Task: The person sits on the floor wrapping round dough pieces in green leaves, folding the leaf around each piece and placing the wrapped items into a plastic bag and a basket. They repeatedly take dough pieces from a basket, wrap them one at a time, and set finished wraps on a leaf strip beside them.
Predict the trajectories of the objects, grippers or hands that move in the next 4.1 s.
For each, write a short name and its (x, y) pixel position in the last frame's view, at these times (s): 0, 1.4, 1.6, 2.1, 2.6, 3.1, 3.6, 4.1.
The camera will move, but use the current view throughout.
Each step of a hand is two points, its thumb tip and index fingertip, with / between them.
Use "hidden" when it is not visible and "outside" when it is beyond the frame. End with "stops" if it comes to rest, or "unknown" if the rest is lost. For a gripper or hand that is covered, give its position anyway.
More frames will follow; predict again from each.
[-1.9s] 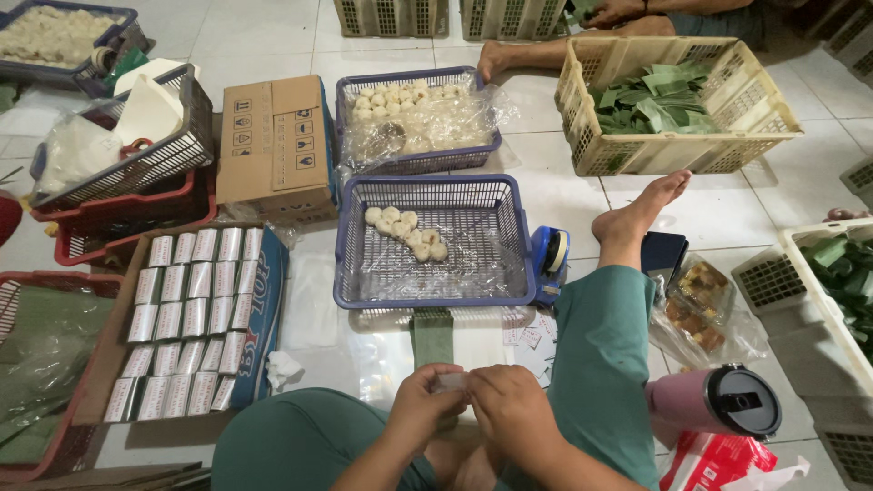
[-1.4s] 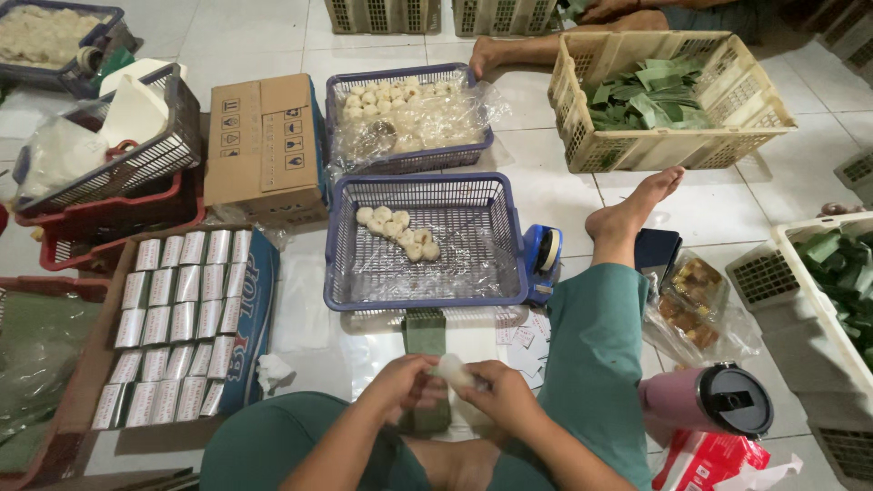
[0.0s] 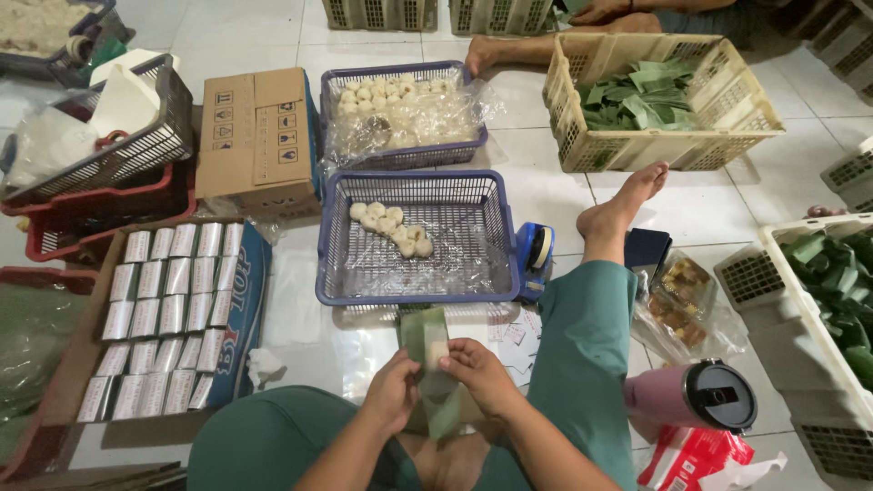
dough piece in translucent wrap: (438, 355) (444, 370) (444, 374) (449, 375) (447, 375) hidden hidden hidden
green banana leaf wrapper: (432, 371) (445, 402) (447, 402) (443, 408) (444, 402) (460, 370) (454, 380) (446, 382)
left hand: (417, 356)/(426, 341) (442, 376)/(452, 357) (448, 383)/(460, 359) (450, 381)/(466, 363) (449, 382)/(462, 371) (456, 389)/(462, 374) (451, 388)/(456, 375) (444, 389)/(453, 376)
right hand: (445, 361)/(442, 347) (464, 406)/(428, 388) (466, 416)/(429, 397) (465, 420)/(432, 402) (461, 420)/(434, 410) (467, 388)/(471, 383) (465, 393)/(463, 375) (458, 392)/(458, 364)

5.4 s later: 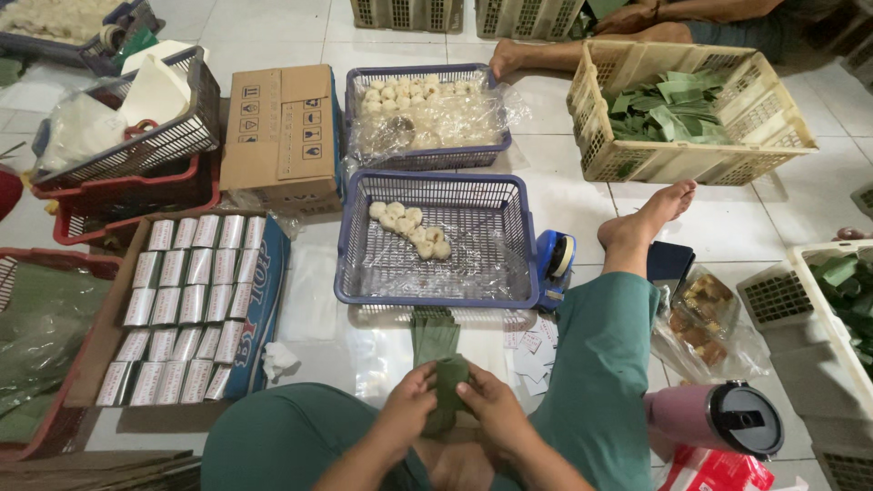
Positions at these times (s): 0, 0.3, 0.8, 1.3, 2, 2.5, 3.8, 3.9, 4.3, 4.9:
green banana leaf wrapper: (452, 381) (463, 386) (459, 369) (467, 374) (452, 373) (446, 375) (424, 357) stops
clear plastic sheet: (379, 353) (379, 353) (400, 345) (402, 376) (461, 372) (448, 364) (425, 333) (423, 336) (420, 345) (420, 347)
small white printed label: hidden hidden hidden hidden hidden hidden (533, 334) (526, 335) (506, 352) (483, 355)
left hand: (440, 392)/(446, 359) (408, 338)/(378, 332) (401, 336)/(396, 313) (369, 335)/(367, 327) (455, 377)/(444, 357) (448, 380)/(443, 369) (424, 356)/(406, 334) stops
right hand: (463, 386)/(456, 367) (473, 386)/(461, 380) (472, 368)/(462, 362) (475, 370)/(465, 366) (463, 375)/(453, 367) (461, 376)/(446, 372) (525, 334)/(532, 325) (529, 339)/(533, 318) (505, 342)/(511, 343) (480, 345)/(486, 348)

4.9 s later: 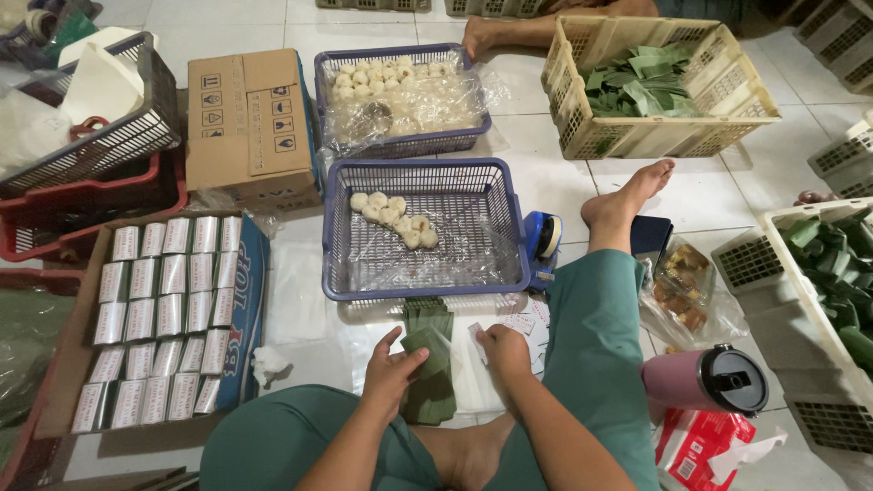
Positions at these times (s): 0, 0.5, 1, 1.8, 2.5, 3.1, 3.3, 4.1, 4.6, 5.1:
green banana leaf wrapper: (427, 351) (425, 349) (429, 355) (428, 361) (442, 370) (443, 366) (442, 367) (438, 387) (452, 382) (443, 376)
clear plastic sheet: (431, 342) (429, 340) (431, 344) (429, 351) (441, 364) (443, 369) (442, 371) (441, 383) hidden hidden
small white printed label: (480, 341) (476, 337) (451, 355) (435, 357) (445, 371) hidden hidden hidden hidden hidden
left hand: (424, 350)/(400, 326) (425, 348)/(402, 324) (438, 358)/(410, 321) (435, 356)/(408, 321) (446, 368)/(443, 353) (444, 371)/(443, 357) (444, 371)/(443, 359) (441, 362)/(445, 360) (452, 396)/(448, 368) (445, 385)/(434, 345)
right hand: (476, 332)/(483, 334) (475, 329)/(478, 327) (455, 349)/(459, 351) (447, 359)/(449, 357) (473, 341)/(463, 325) (457, 370)/(454, 356) (454, 372)/(451, 358) (461, 410)/(450, 380) (462, 387)/(462, 365) (541, 269)/(556, 260)

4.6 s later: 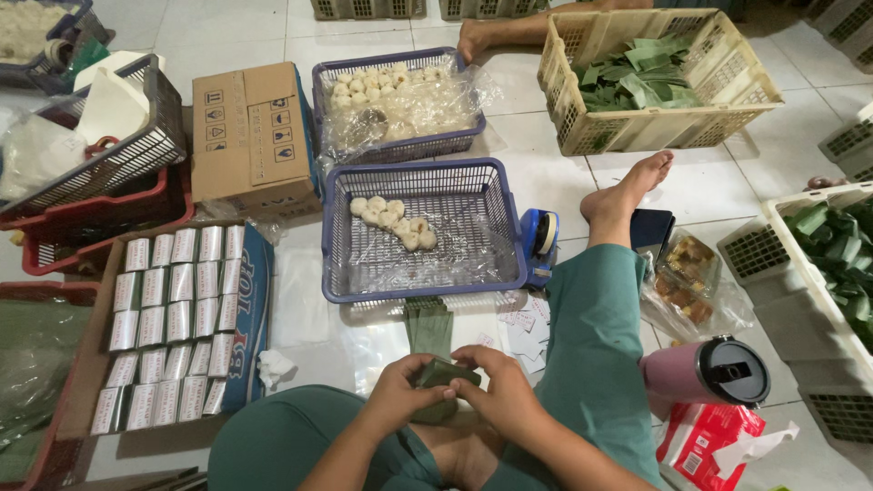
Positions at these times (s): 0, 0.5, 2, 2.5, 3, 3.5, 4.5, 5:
green banana leaf wrapper: (447, 379) (440, 375) (439, 360) (437, 359) (435, 361) (443, 389) (410, 367) (189, 355)
small white printed label: hidden hidden hidden (443, 346) (436, 353) (426, 357) (406, 364) (187, 354)
left hand: (448, 393)/(445, 366) (442, 382)/(431, 344) (440, 371)/(432, 348) (430, 379)/(427, 359) (420, 387)/(427, 365) (434, 402)/(429, 370) (400, 391)/(395, 344) (209, 354)/(170, 353)
right hand: (456, 384)/(455, 362) (536, 266)/(553, 256) (453, 357)/(460, 316) (467, 361)/(464, 339) (445, 371)/(455, 343) (452, 400)/(443, 366) (441, 405)/(438, 337) (479, 354)/(484, 321)

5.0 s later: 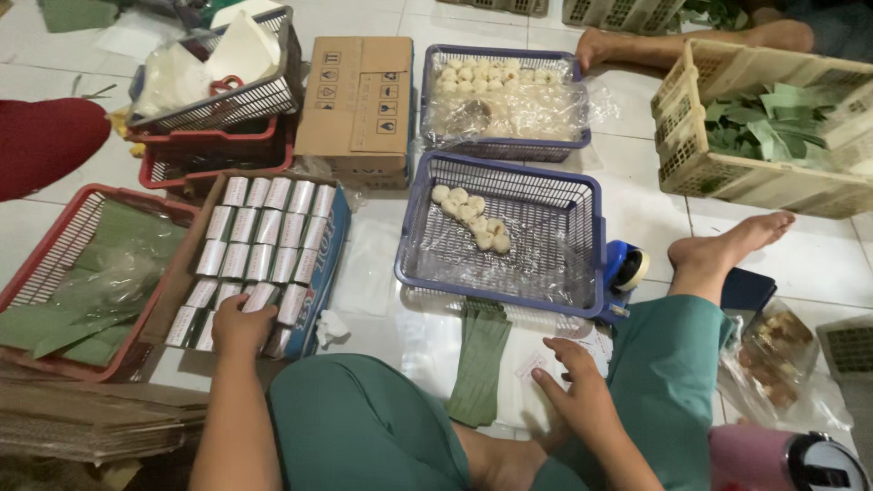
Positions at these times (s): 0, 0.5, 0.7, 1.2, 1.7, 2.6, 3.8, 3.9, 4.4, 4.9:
translucent white plastic sheet: (528, 375) (528, 375) (528, 375) (534, 348) (554, 374) (528, 366) (534, 211) (491, 232) (483, 227) (503, 247)
left hand: (278, 301)/(244, 291) (280, 284)/(234, 276) (377, 294)/(362, 278) (546, 362)/(517, 334) (555, 344)/(544, 358) (522, 339)/(513, 342) (527, 355)/(527, 363) (538, 379)/(536, 383) (538, 375)/(532, 377) (537, 372)/(531, 369)
right hand: (537, 375)/(548, 342) (542, 354)/(579, 350) (528, 357)/(559, 352) (544, 350)/(545, 348) (551, 345)/(542, 337) (550, 346)/(568, 330) (524, 235)/(515, 209) (502, 246)/(489, 216) (491, 239)/(489, 228) (481, 226)/(478, 237)

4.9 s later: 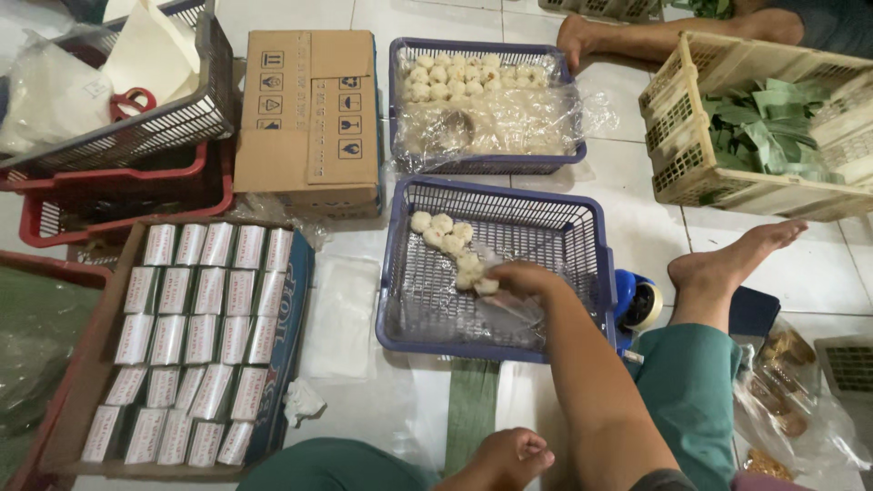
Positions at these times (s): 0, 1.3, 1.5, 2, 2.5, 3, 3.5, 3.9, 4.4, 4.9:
translucent white plastic sheet: (502, 293) (546, 484) outside (547, 479) outside outside outside (545, 471) (542, 449) (524, 441)
round white dough piece: (496, 277) (523, 449) (527, 458) (539, 480) outside outside outside (535, 455) (534, 438) (516, 428)
green banana leaf wrapper: (472, 406) (472, 406) (472, 406) (472, 406) (472, 406) (472, 406) (472, 406) (472, 406) (478, 433) (520, 461)
left hand: (558, 453)/(547, 441) (500, 440)/(533, 414) (505, 450)/(539, 426) outside/(549, 459) outside/(561, 487) outside (522, 485)/(530, 467) (497, 425)/(453, 410) (476, 410)/(467, 401) (513, 438)/(516, 427)
right hand: (476, 270)/(472, 280) outside/(604, 471) outside (578, 479)/(579, 469) outside/(593, 484) outside outside (549, 474)/(537, 454) (546, 455)/(537, 433) (530, 452)/(530, 425)

